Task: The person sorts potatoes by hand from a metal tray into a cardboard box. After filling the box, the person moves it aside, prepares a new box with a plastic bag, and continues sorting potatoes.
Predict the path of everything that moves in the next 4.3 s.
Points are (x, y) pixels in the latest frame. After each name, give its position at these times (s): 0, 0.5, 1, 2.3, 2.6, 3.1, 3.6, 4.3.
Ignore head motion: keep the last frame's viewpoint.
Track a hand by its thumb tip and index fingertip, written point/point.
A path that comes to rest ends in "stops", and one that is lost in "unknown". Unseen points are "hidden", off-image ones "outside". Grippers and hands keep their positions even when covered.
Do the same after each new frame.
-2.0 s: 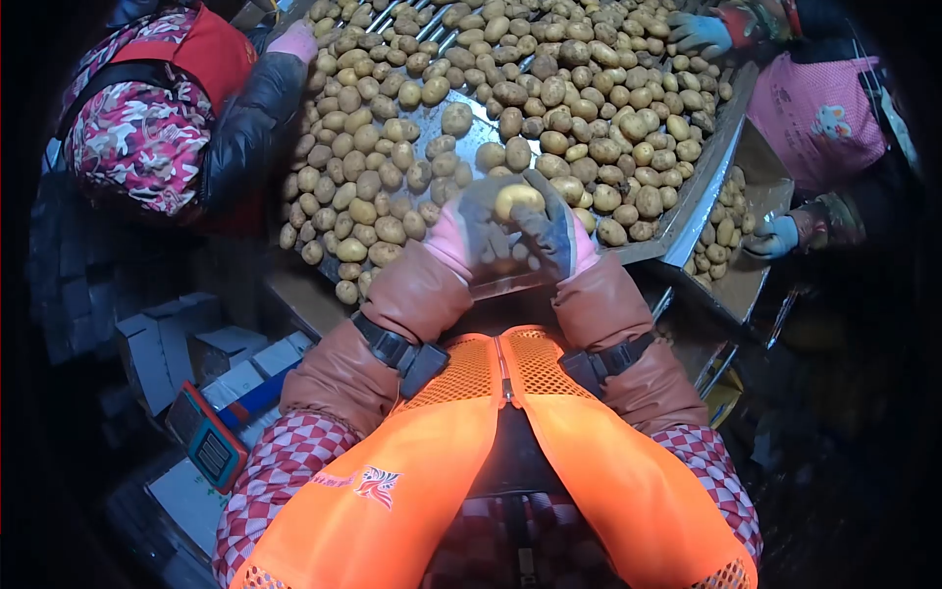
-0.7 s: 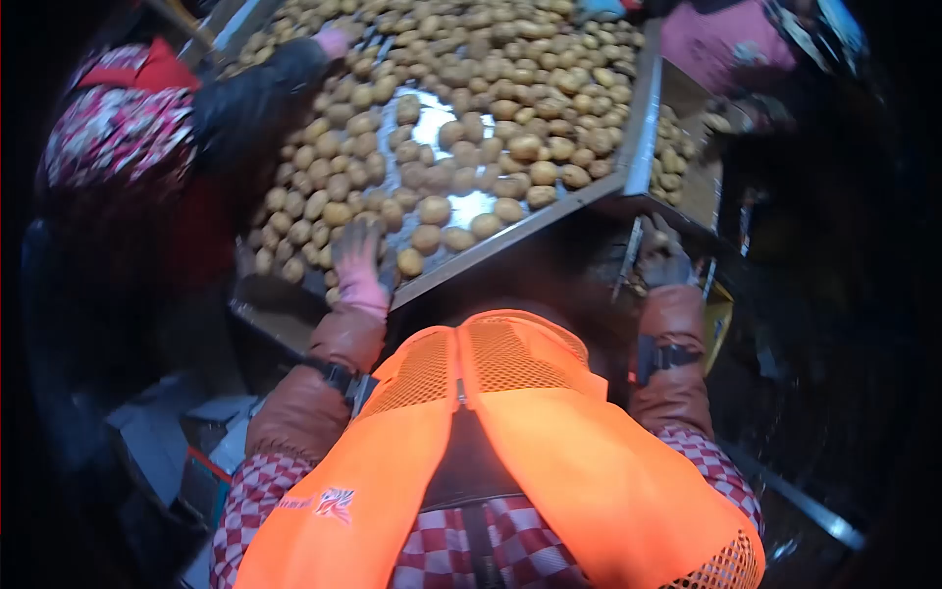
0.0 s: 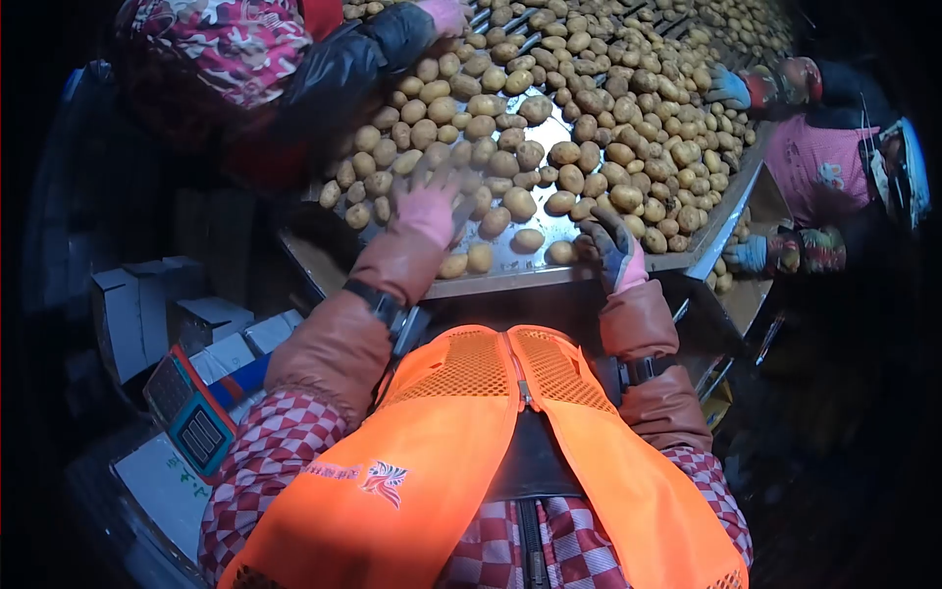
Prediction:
handful of small potatoes: hidden hidden hidden (527, 195) (558, 188) (674, 198) (670, 199) (591, 223)
left hand: (474, 206)/(472, 173) (450, 236)/(440, 211) (446, 211)/(430, 186) (501, 164)/(496, 139) (490, 195)/(488, 162) (403, 189)/(399, 165) (418, 159)/(421, 147) (551, 164)/(538, 146)
right hand: (593, 227)/(593, 213) (578, 197)/(574, 180) (548, 189)/(535, 151) (525, 181)/(508, 175) (557, 178)/(551, 166) (690, 176)/(674, 182) (690, 176)/(668, 181) (605, 184)/(569, 176)

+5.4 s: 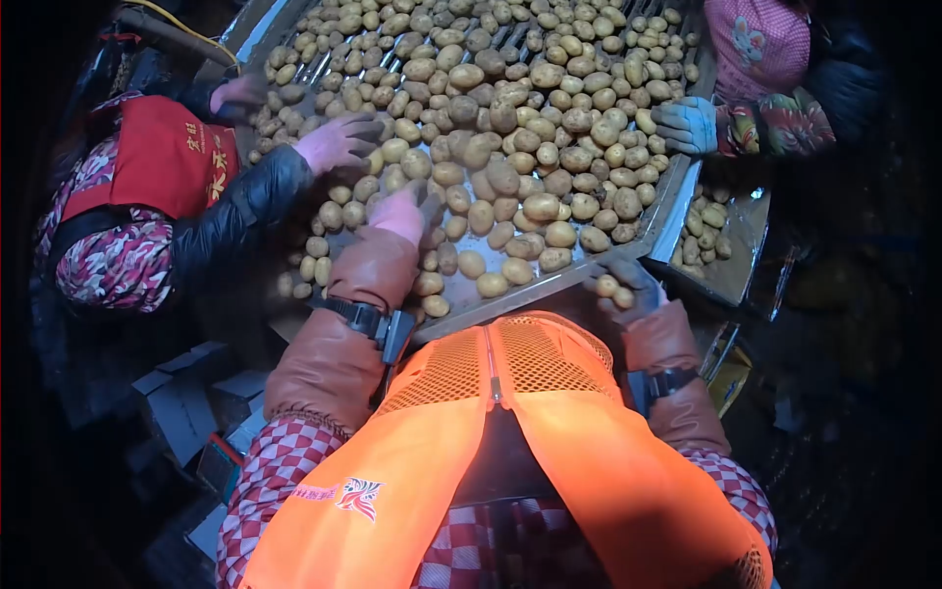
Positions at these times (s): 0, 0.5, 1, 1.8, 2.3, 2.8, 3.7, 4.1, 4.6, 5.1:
handful of small potatoes: (614, 292) (685, 326) hidden hidden hidden hidden hidden hidden hidden hidden
large rough blemished potato: hidden hidden hidden hidden hidden (394, 182) (456, 168) (504, 178) (621, 224) hidden
left hand: (427, 200)/(420, 184) (434, 196)/(420, 186) (479, 217)/(471, 201) (360, 287)/(346, 272) (373, 255)/(358, 228) (372, 275)/(368, 257) (375, 202)/(368, 178) (401, 228)/(388, 191) (436, 259)/(426, 223) (433, 248)/(422, 220)
right hand: (611, 264)/(595, 254) (667, 319)/(671, 310) (726, 263)/(719, 254) (556, 207)/(556, 190) (509, 202)/(516, 157) (392, 173)/(390, 157) (472, 152)/(446, 152) (541, 148)/(486, 164) (633, 211)/(617, 218) (731, 202)/(702, 192)

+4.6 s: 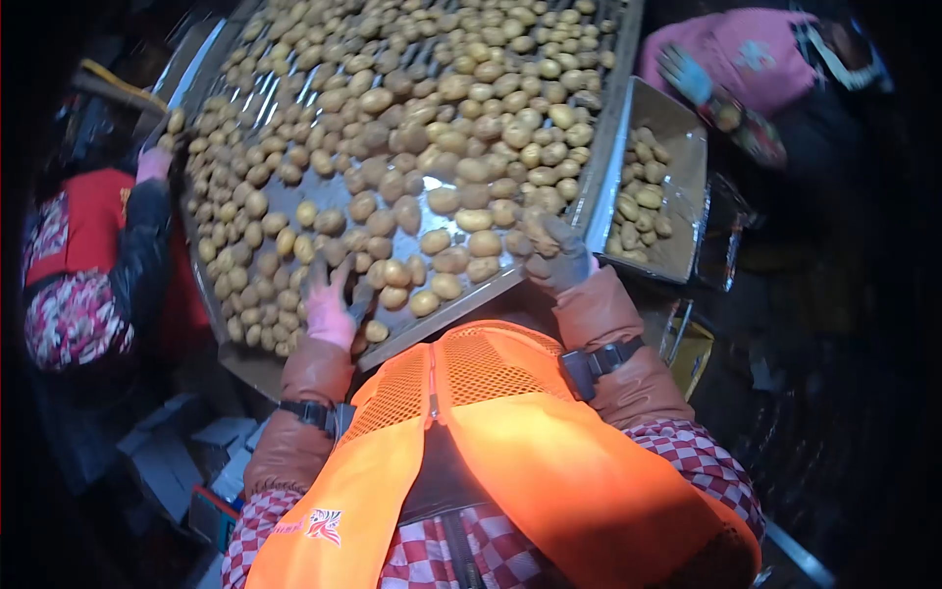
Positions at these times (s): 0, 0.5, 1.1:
left hand: (366, 290)/(351, 256) (362, 279)/(347, 254) (332, 302)/(316, 279)
right hand: (550, 218)/(534, 226) (659, 187)/(629, 180) (373, 282)/(381, 253)

